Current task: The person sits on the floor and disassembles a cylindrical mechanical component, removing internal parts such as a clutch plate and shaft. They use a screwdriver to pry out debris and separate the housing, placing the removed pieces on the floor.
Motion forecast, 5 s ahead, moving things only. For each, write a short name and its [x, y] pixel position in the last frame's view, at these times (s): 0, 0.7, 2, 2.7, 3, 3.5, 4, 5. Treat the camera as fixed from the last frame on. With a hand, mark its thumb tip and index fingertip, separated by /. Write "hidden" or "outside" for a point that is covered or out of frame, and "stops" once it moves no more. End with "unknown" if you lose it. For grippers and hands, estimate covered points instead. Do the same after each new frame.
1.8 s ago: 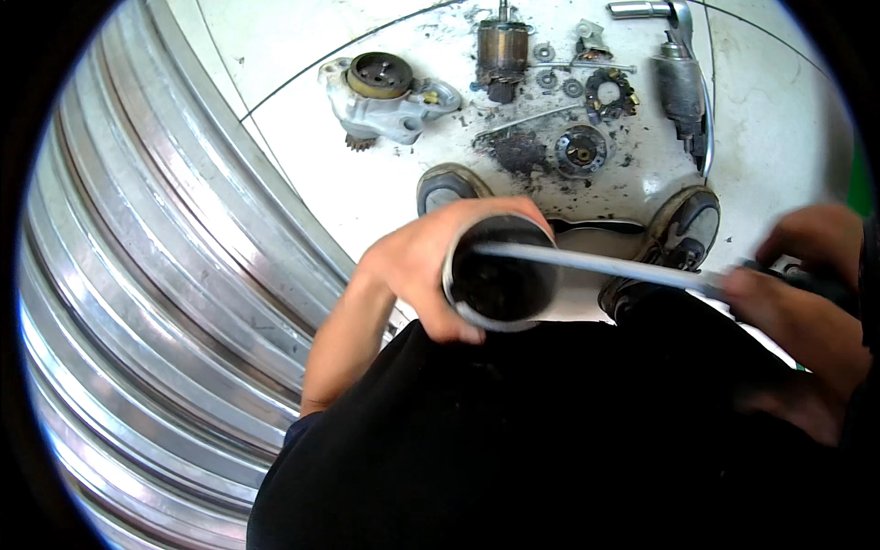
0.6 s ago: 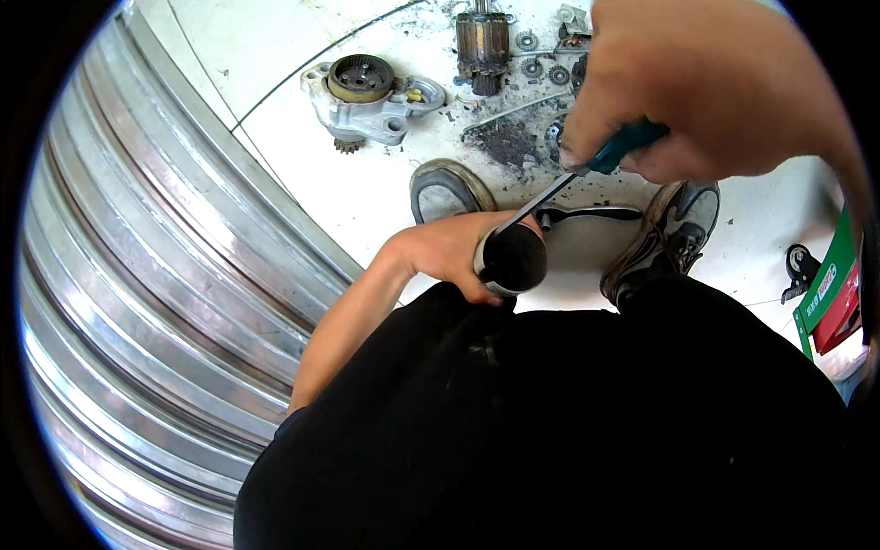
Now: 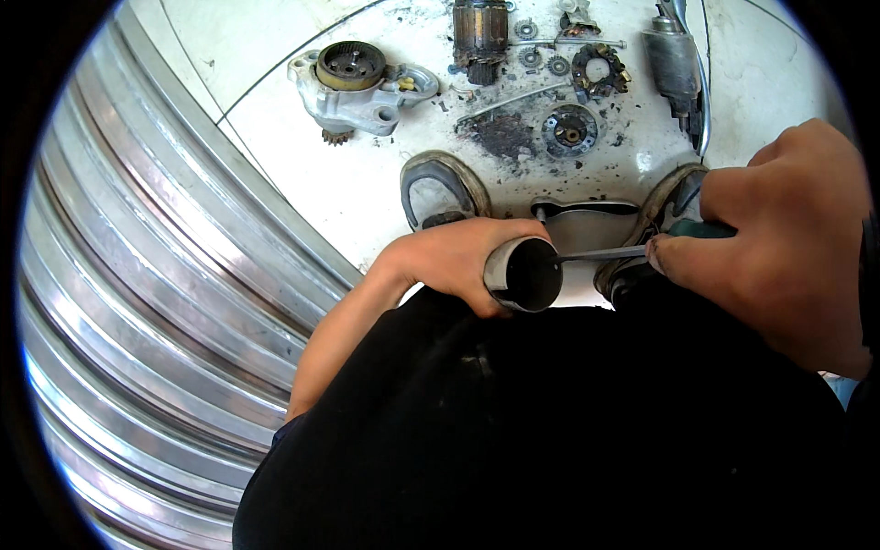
cylindrical metal motor casing: [521, 274] [534, 293] [555, 249] [536, 197] [531, 206] [516, 210] [517, 212] [498, 209]
green-handled screwdriver: [646, 250] [641, 282] [667, 254] [675, 203] [677, 200] [682, 199] [676, 208] [740, 199]
small dark-handled ratchet: [584, 208] [584, 208] [585, 199] [544, 157] [550, 162] stops
left hand: [499, 320]/[545, 255] [509, 327]/[559, 272] [540, 280]/[566, 220] [540, 221]/[528, 162] [532, 230]/[530, 170] [521, 233]/[520, 170] [526, 233]/[520, 171] [525, 234]/[504, 159]
right hand: [724, 269]/[693, 247] [696, 301]/[665, 281] [712, 281]/[690, 260] [690, 267]/[678, 247] [680, 252]/[668, 246] [667, 238]/[640, 217] [664, 263]/[640, 238] [730, 224]/[719, 188]

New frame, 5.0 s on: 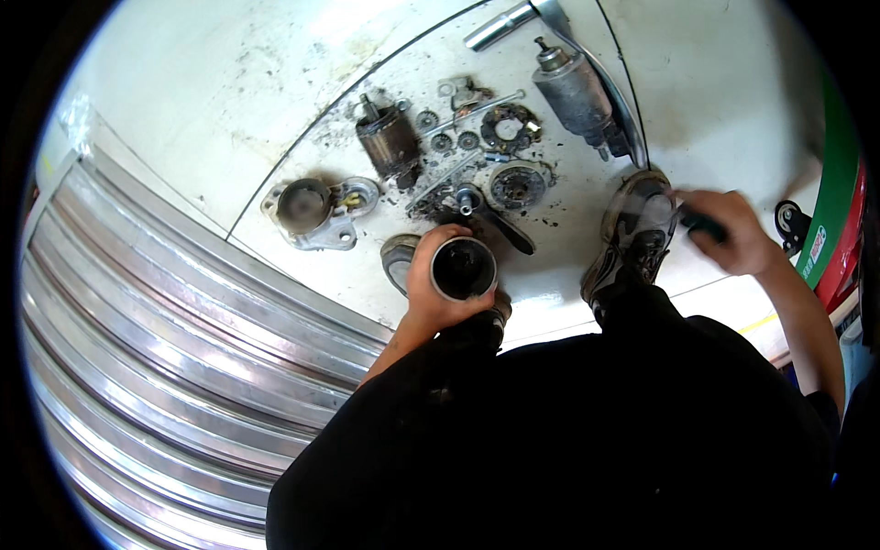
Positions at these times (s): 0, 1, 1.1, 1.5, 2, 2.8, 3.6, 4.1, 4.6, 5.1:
cylindrical metal motor casing: [462, 269] [401, 273] [391, 266] [360, 286] [352, 269] [352, 270] [344, 273] [342, 288] [507, 253] [505, 257]
green-handled screwdriver: [681, 214] [684, 2] stops
left hand: [490, 284]/[454, 229] [363, 240]/[422, 239] [358, 240]/[414, 235] [328, 279]/[378, 258] [333, 294]/[326, 276] [368, 284]/[325, 275] [361, 294]/[316, 283] [355, 313]/[319, 287] [462, 290]/[479, 239] [363, 223]/[276, 197]
right hand: [690, 226]/[672, 192] [593, 156]/[571, 119] [595, 156]/[573, 122] [594, 149]/[573, 122] [586, 152]/[574, 129] [590, 140]/[575, 121] [590, 133]/[576, 112] [574, 144]/[559, 117] [521, 310]/[486, 224] [510, 283]/[509, 231]

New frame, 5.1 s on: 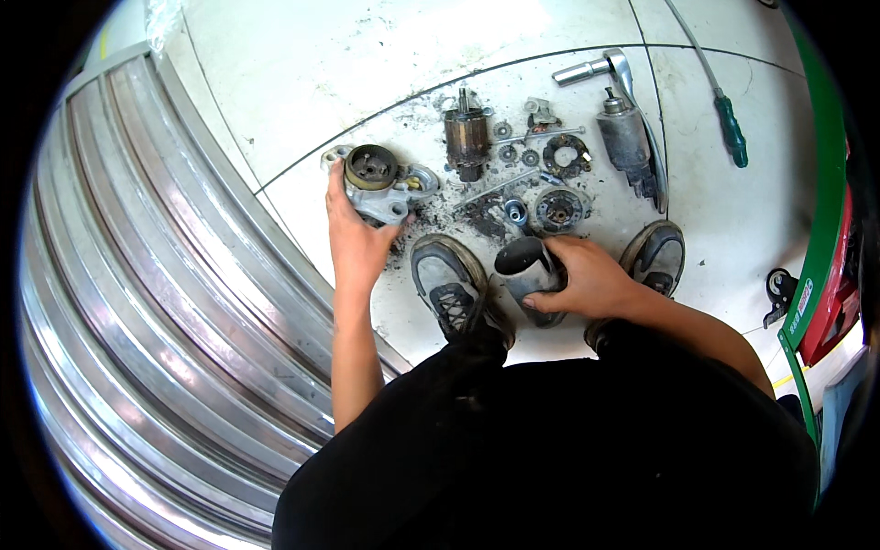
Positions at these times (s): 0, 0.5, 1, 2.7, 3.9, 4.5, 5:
cylindrical metal motor casing: [531, 279] [453, 200] [411, 156] stops
aluminium drive housing with pinion gear: [377, 184] [348, 196] [345, 205] [516, 293] [527, 291] [500, 294] [556, 248]
left hand: [406, 215]/[337, 160] [374, 211]/[316, 185] [358, 232]/[316, 212] [522, 321]/[473, 243] [516, 333]/[510, 229] [515, 331]/[451, 235] [524, 345]/[490, 209]
right hand: [534, 301]/[539, 255] [437, 213]/[457, 157] [451, 121]/[463, 89] [567, 288]/[549, 228] [576, 294]/[577, 270] [589, 330]/[589, 231] [632, 292]/[567, 159]

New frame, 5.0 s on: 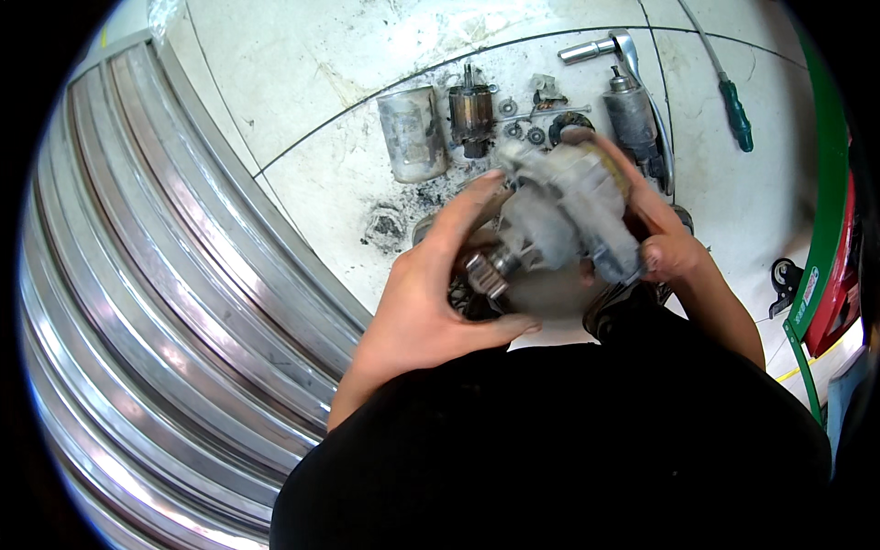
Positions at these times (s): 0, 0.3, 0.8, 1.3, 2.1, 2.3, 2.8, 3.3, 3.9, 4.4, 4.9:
aluminium drive housing with pinion gear: [567, 213] [600, 195] [600, 208] [613, 208] [620, 214] [618, 204] [592, 196] [601, 203] [614, 200] [584, 221] [579, 229]
left hand: [532, 321]/[496, 177] [537, 279]/[515, 198] [569, 272]/[528, 229] [571, 300]/[526, 237] [540, 295]/[508, 233] [545, 283]/[496, 226] [531, 280]/[468, 227] [545, 292]/[484, 242] [550, 293]/[496, 239] [519, 253]/[518, 195] [501, 203]/[533, 197]
right hand: [647, 260]/[572, 134] [706, 220]/[609, 132] [669, 170]/[597, 149] [706, 191]/[637, 126] [704, 232]/[658, 115] [702, 213]/[662, 118] [664, 179]/[634, 146] [679, 213]/[653, 142] [690, 241]/[672, 167] [610, 325]/[656, 248] [608, 337]/[650, 259]

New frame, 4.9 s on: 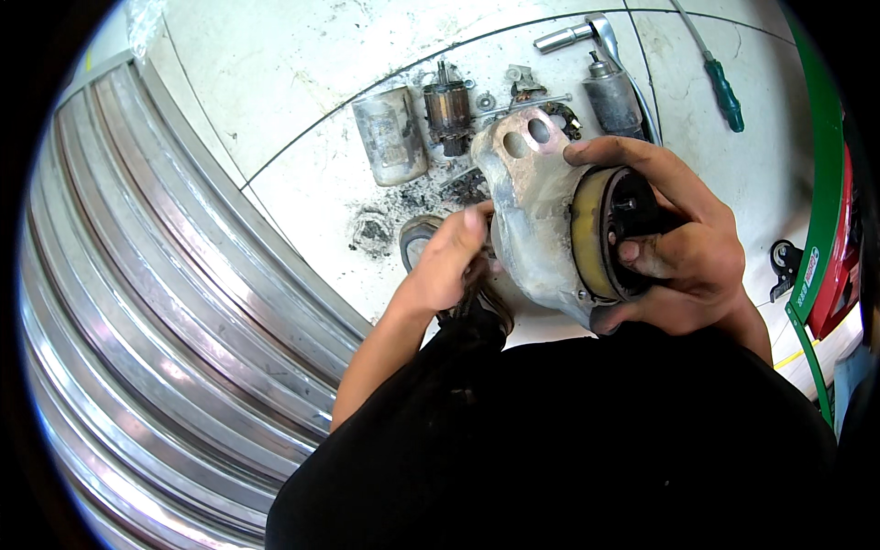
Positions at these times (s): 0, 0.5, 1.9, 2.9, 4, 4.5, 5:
green-handled screwdriver: [705, 49] [705, 49] [705, 49] [705, 49] [576, 255] [563, 275] [651, 151]
aluminium drive housing with pinion gear: [561, 223] [573, 204] [524, 272] [494, 297] [460, 308] [446, 311] [421, 308]
left hand: [480, 200]/[517, 192] [498, 216]/[533, 209] [500, 208]/[530, 197] [443, 336]/[482, 237] [424, 312]/[457, 275] [396, 326]/[426, 279] [354, 325]/[401, 270]
right hand: [595, 334]/[635, 250] [620, 319]/[658, 222] [546, 350]/[509, 172] [646, 121]/[634, 49] [574, 276]/[526, 290] [564, 294]/[523, 295] [681, 111]/[630, 119]

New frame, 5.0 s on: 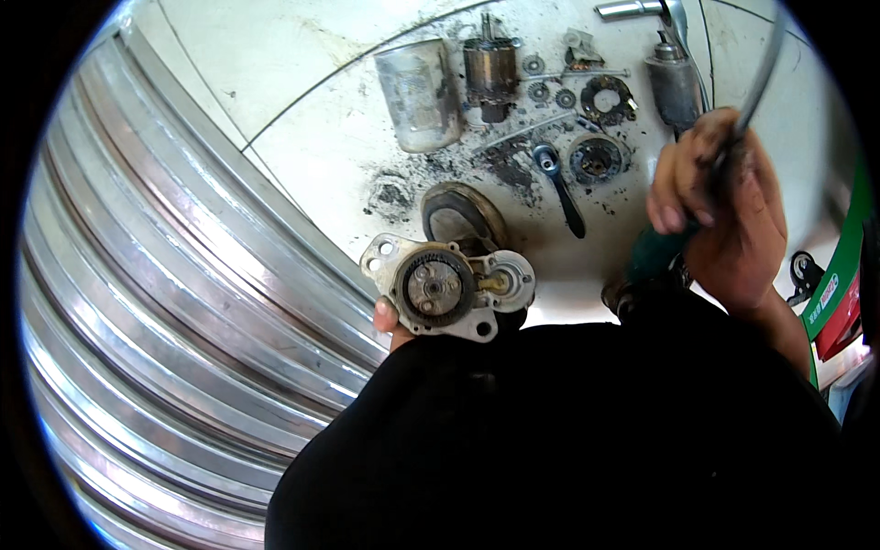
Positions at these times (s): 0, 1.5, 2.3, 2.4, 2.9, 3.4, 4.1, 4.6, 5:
green-handled screwdriver: [718, 162] [835, 382] [778, 438] [796, 445] [725, 445] [794, 85] [746, 61] stops
aluminium drive housing with pinion gear: [443, 287] [551, 266] [551, 283] [554, 272] [557, 270] [574, 223] [523, 156] [572, 140] [588, 167]
left hand: [371, 308]/[420, 243] [470, 251]/[553, 213] [487, 254]/[561, 225] [487, 251]/[557, 220] [505, 247]/[561, 218] [514, 214]/[550, 185] [452, 152]/[550, 164] [499, 308]/[589, 265] [466, 298]/[457, 203]

